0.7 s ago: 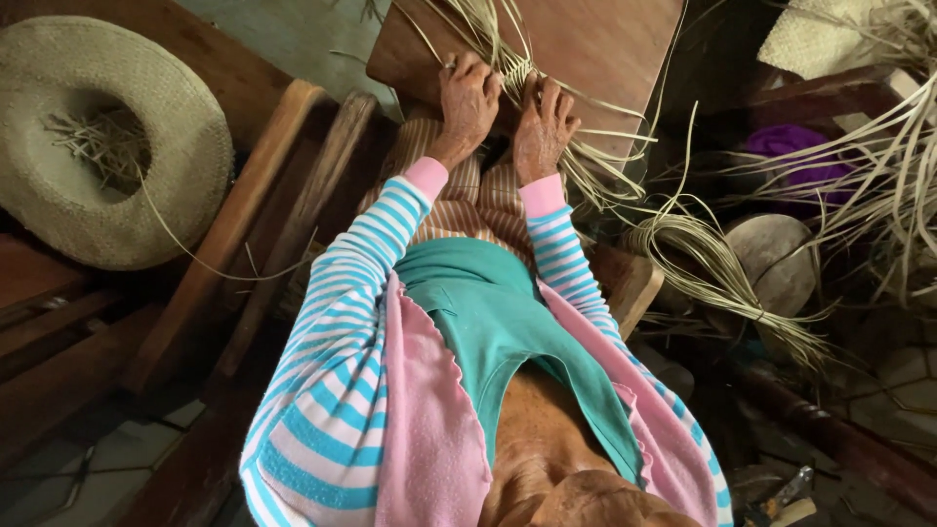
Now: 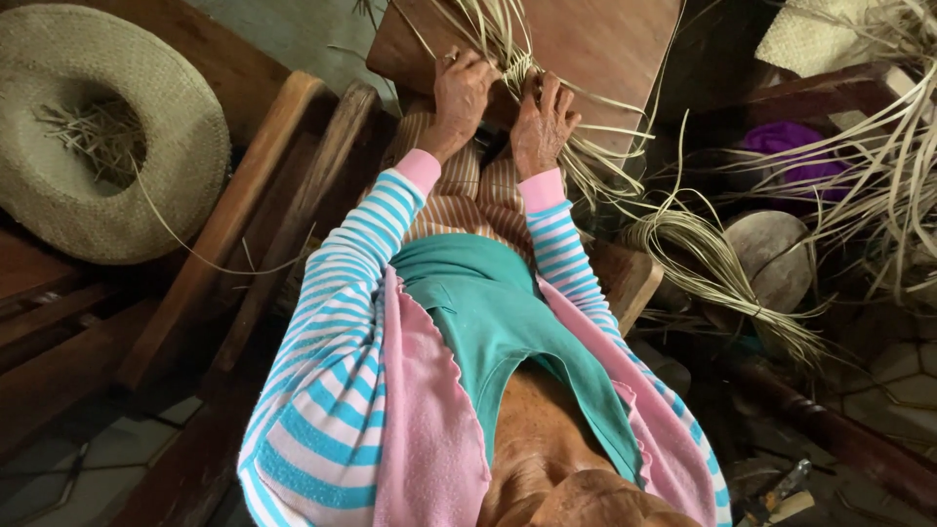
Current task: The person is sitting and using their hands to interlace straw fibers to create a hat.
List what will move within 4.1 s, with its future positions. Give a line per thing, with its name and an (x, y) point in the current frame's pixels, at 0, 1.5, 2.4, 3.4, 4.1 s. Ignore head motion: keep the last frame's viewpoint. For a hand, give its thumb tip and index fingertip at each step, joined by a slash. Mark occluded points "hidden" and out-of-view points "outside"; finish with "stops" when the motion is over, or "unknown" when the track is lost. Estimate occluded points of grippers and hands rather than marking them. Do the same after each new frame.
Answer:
partly woven straw fiber bundle: (515, 70) (499, 73) (494, 74) (501, 64) (518, 63)
left hand: (504, 69)/(494, 73) (495, 77)/(493, 84) (498, 80)/(492, 82) (487, 69)/(491, 56) (497, 71)/(472, 67)
right hand: (531, 104)/(534, 72) (509, 76)/(498, 69) (499, 62)/(504, 71) (502, 79)/(515, 90) (537, 90)/(537, 99)

